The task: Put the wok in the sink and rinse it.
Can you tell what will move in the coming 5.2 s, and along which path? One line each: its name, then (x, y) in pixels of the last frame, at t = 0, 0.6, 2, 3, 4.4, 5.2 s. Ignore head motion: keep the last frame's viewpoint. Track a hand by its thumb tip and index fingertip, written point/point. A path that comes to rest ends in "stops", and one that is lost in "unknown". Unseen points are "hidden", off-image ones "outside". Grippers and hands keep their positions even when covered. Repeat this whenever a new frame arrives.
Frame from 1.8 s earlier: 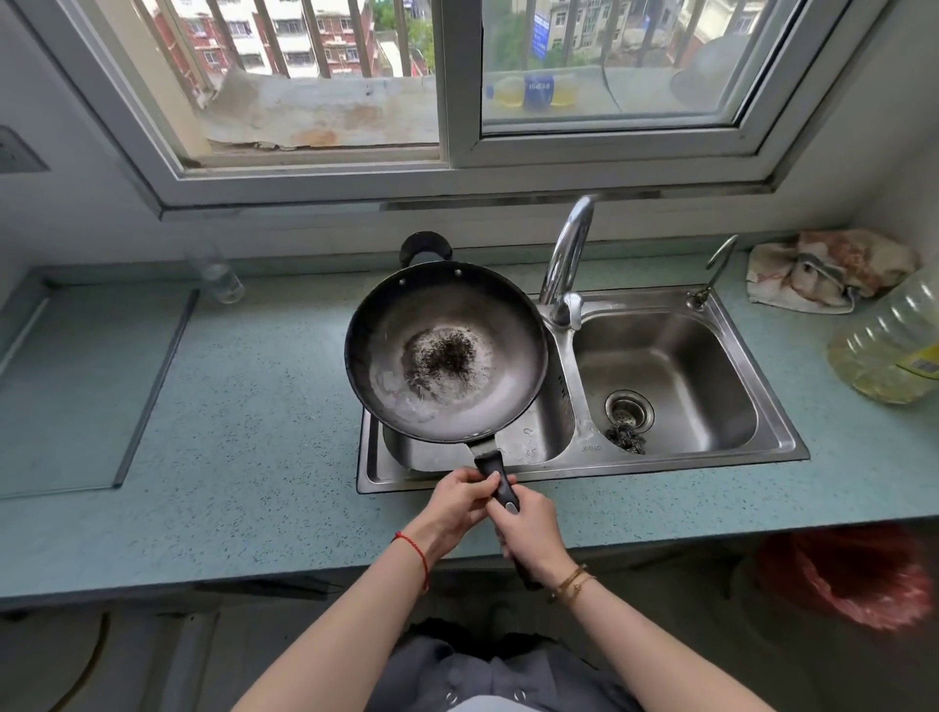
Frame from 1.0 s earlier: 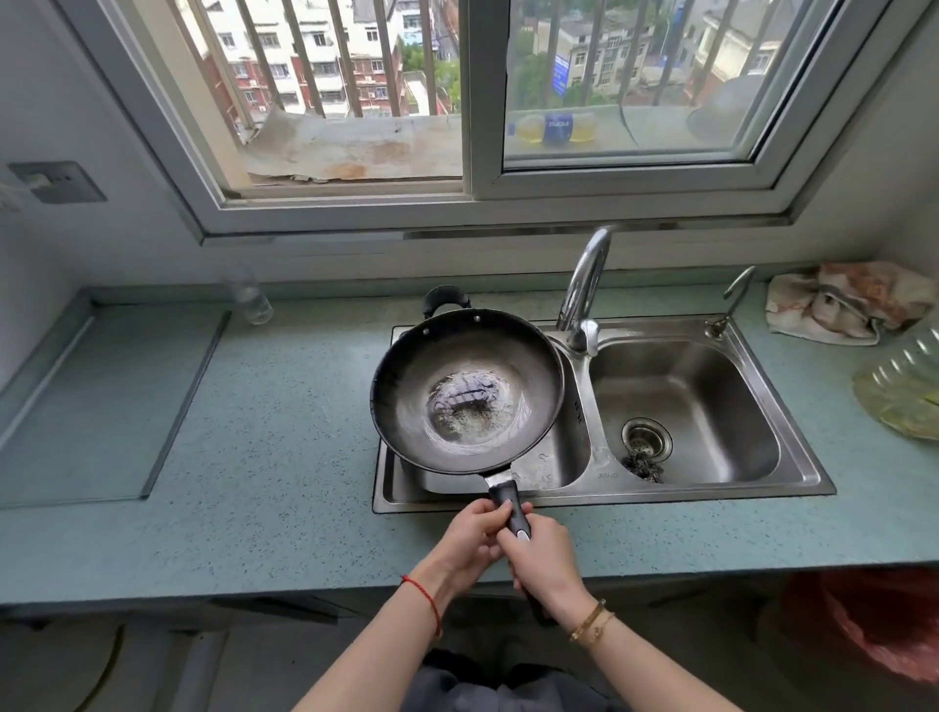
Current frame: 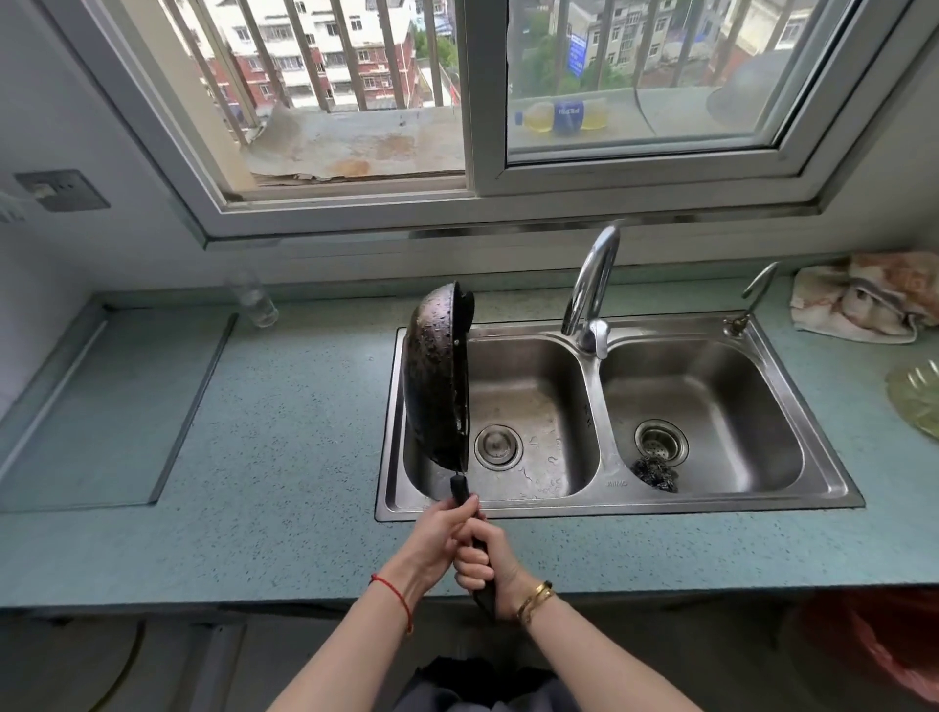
black wok with long handle: (439, 379) (464, 373) (494, 387) (519, 387) stops
left hand: (480, 501)/(479, 509) (491, 489)/(492, 499) (489, 506)/(494, 507) (530, 507)/(533, 504) (527, 508)/(529, 507) (518, 507)/(521, 509)
right hand: (456, 538)/(475, 550) (468, 539)/(487, 548) (612, 422)/(601, 422) (618, 331)/(607, 351) (613, 327)/(607, 360) (622, 404)/(610, 426)

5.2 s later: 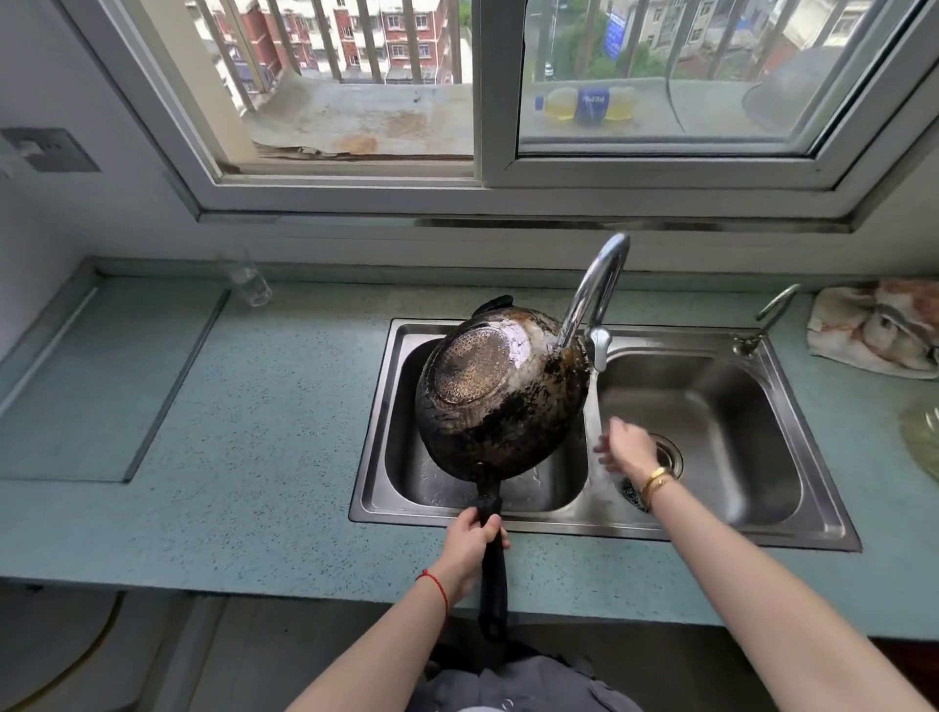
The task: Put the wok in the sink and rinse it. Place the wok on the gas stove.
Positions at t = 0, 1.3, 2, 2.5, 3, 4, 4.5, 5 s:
black wok with long handle: (502, 393) (426, 366) (445, 304) (450, 286) (449, 259) (443, 311) (390, 376) (148, 511)
left hand: (495, 521)/(499, 523) (431, 495)/(445, 509) (447, 488)/(466, 496) (470, 496)/(495, 504) (467, 491)/(493, 498) (511, 478)/(535, 482) (500, 516)/(497, 515) (351, 628)/(350, 596)
right hand: (615, 421)/(602, 443) (418, 531)/(414, 548) (423, 534)/(421, 560) (448, 548)/(447, 578) (441, 544)/(443, 584) (499, 538)/(506, 573) (479, 562)/(495, 589) outside/(339, 700)

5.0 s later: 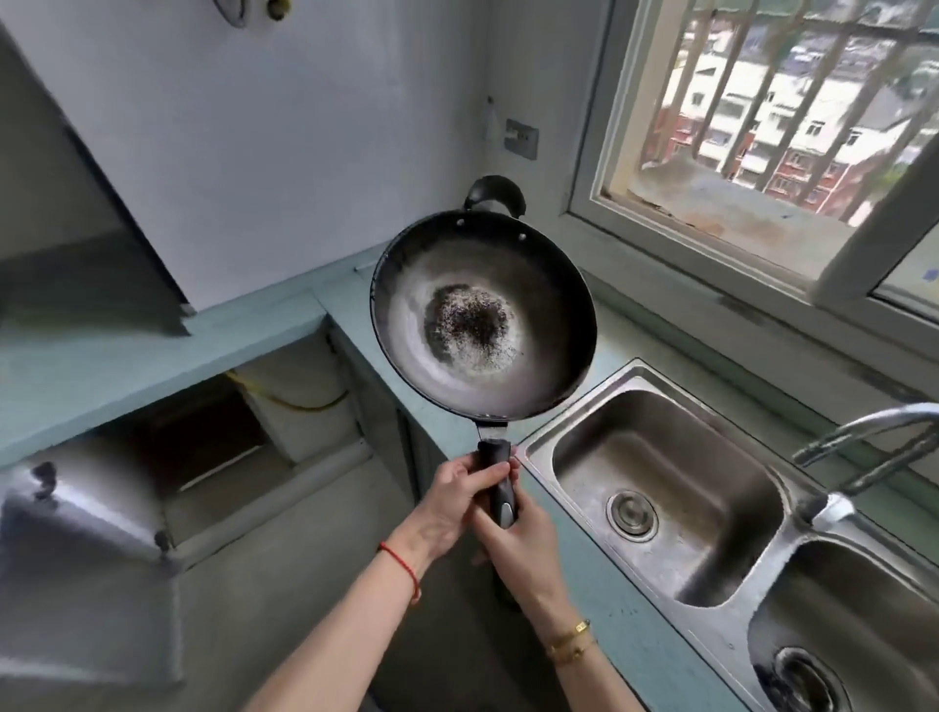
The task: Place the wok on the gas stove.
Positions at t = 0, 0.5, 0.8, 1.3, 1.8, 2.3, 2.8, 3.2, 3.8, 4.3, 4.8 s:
black wok with long handle: (483, 316) (146, 339) outside outside outside outside outside outside outside stops
left hand: (508, 470)/(517, 457) (222, 485)/(253, 465) outside/(20, 524) outside outside outside outside outside outside outside outside
right hand: (471, 505)/(476, 497) (191, 544)/(206, 527) outside outside outside outside outside outside outside outside outside

